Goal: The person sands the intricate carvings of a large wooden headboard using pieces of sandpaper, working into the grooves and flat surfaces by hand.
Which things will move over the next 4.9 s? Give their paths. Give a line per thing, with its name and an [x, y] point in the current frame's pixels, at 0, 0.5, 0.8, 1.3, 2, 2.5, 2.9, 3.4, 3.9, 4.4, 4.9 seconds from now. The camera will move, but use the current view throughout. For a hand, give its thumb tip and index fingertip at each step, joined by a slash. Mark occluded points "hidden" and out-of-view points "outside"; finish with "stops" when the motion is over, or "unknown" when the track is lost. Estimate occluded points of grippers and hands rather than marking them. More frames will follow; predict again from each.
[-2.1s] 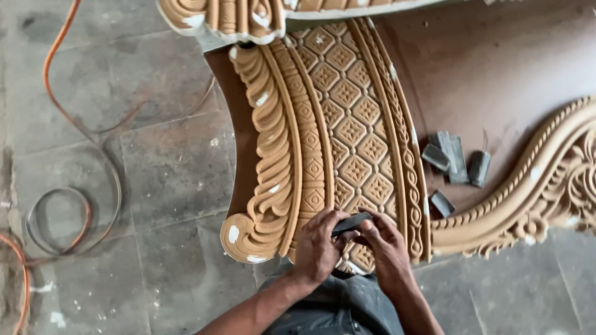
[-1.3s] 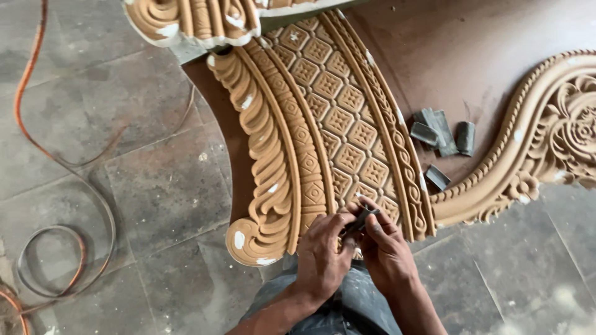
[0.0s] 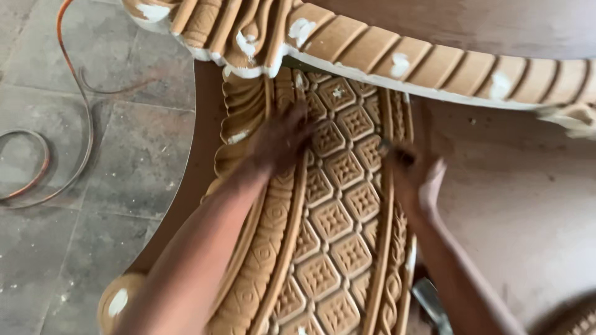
left hand: [322, 138]/[328, 121] [302, 129]/[304, 105] [301, 130]/[302, 107] [301, 117]/[299, 104] [293, 141]/[295, 115] [293, 135]/[298, 108] [300, 145]/[301, 106] [293, 130]/[295, 111] [300, 138]/[300, 107] [296, 138]/[296, 106] [299, 127]/[303, 97]
right hand: [387, 149]/[393, 144] [353, 81]/[369, 79] [368, 81]/[377, 87] [371, 89]/[385, 86] [398, 85]/[411, 75] [398, 81]/[418, 73] [391, 80]/[413, 76] [390, 82]/[413, 77] [386, 83]/[411, 76] [392, 87]/[417, 80] [388, 89]/[413, 82]

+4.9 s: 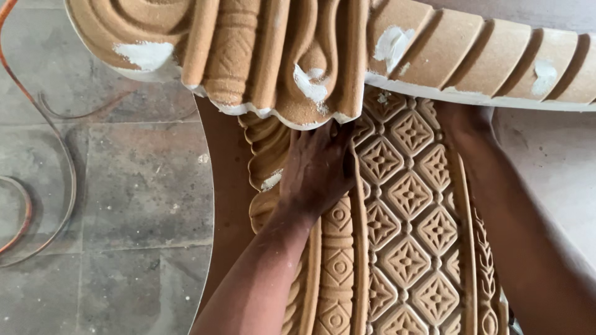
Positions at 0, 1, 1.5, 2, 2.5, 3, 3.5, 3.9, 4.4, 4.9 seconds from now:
left hand: [354, 158]/[359, 116] [358, 174]/[357, 123] [357, 170]/[353, 127] [343, 156]/[349, 116] [347, 161]/[350, 125] [348, 161]/[357, 124] [355, 178]/[353, 129] [354, 172]/[353, 129] [358, 180]/[352, 131] [356, 167]/[352, 145]
right hand: [450, 86]/[484, 75] [434, 87]/[467, 74] [417, 78]/[435, 66] [419, 85]/[439, 72] [415, 90]/[440, 75] [416, 93]/[448, 76] [389, 82]/[412, 58] [384, 83]/[406, 58] [378, 87]/[396, 63] [385, 83]/[389, 68]

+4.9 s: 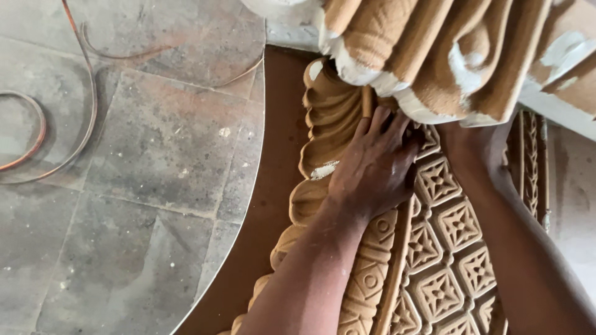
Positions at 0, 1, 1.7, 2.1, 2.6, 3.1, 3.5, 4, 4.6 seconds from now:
folded dark gray sandpaper piece: hidden [480, 122] [486, 118] [487, 120] [493, 130] [501, 130] hidden hidden hidden
left hand: [413, 174]/[416, 150] [407, 193]/[415, 140] [405, 176]/[415, 139] [406, 176]/[417, 140] [407, 171]/[417, 139] [407, 166]/[424, 136] [408, 169]/[419, 140] [403, 167]/[419, 141] [405, 162]/[422, 135]
right hand: [457, 99]/[464, 86] [478, 120]/[489, 106] [472, 114]/[501, 104] [476, 110]/[482, 106] [476, 116]/[483, 115] [471, 128]/[474, 122] [473, 131]/[468, 118] [474, 131]/[463, 130] [474, 126]/[479, 116]

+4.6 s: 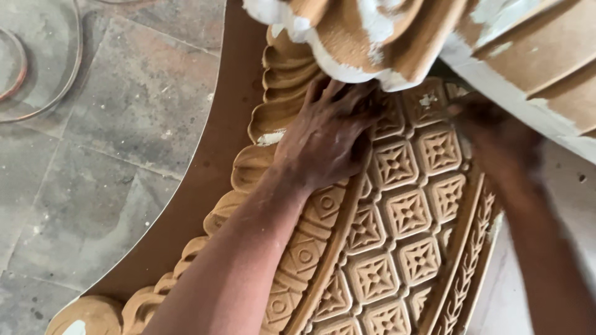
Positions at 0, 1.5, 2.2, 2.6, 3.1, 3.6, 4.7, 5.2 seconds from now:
folded dark gray sandpaper piece: hidden hidden [449, 165] [457, 216] [447, 209] [462, 152] [447, 115] [445, 114]
left hand: [367, 136]/[389, 108] [369, 125]/[386, 101] [371, 128]/[385, 109] [368, 127]/[394, 107] [365, 133]/[388, 110] [357, 132]/[372, 120] [364, 132]/[378, 105] [358, 143]/[369, 115]
right hand: [457, 107]/[465, 96] [440, 132]/[455, 119] [453, 163]/[452, 143] [488, 213]/[461, 189] [471, 201]/[455, 189] [446, 152]/[454, 142] [419, 109]/[432, 103] [417, 103]/[439, 88]

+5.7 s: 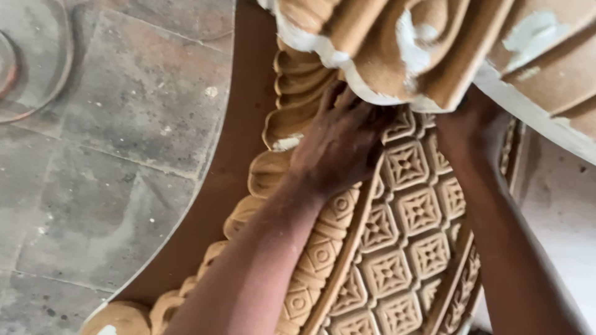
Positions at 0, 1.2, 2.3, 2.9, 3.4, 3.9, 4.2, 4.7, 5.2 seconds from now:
folded dark gray sandpaper piece: hidden [462, 280] [413, 221] [384, 142] hidden hidden hidden hidden hidden
left hand: [391, 146]/[405, 112] [443, 153]/[439, 134] [435, 243]/[424, 222] [395, 154]/[387, 139] [405, 99]/[401, 101] [407, 98]/[403, 69] [405, 101]/[397, 97] [476, 71]/[469, 66] [420, 94]/[412, 79]
right hand: [435, 94]/[452, 74] [481, 303]/[466, 254] [508, 188]/[509, 181] [475, 162]/[527, 146] [464, 167]/[521, 145] [457, 167]/[517, 141] [463, 166]/[518, 140] [470, 171]/[523, 143] [469, 165]/[527, 142]

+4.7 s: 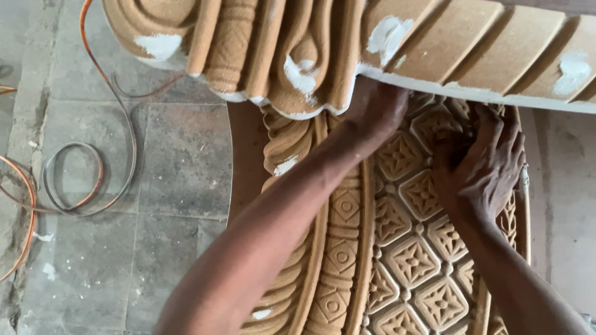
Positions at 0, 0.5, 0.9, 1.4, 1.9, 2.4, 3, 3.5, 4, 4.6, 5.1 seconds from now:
folded dark gray sandpaper piece: hidden hidden hidden hidden hidden [337, 135] outside outside outside outside outside
left hand: [407, 63]/[409, 58] [388, 92]/[377, 82] [399, 85]/[406, 71] [412, 91]/[418, 75] [405, 92]/[413, 79] [353, 142]/[340, 123] outside unknown
right hand: [446, 150]/[482, 110] [442, 145]/[483, 107] [445, 149]/[485, 105] [446, 144]/[482, 107] [438, 147]/[483, 107] [442, 139]/[483, 102] [445, 190]/[480, 162] unknown

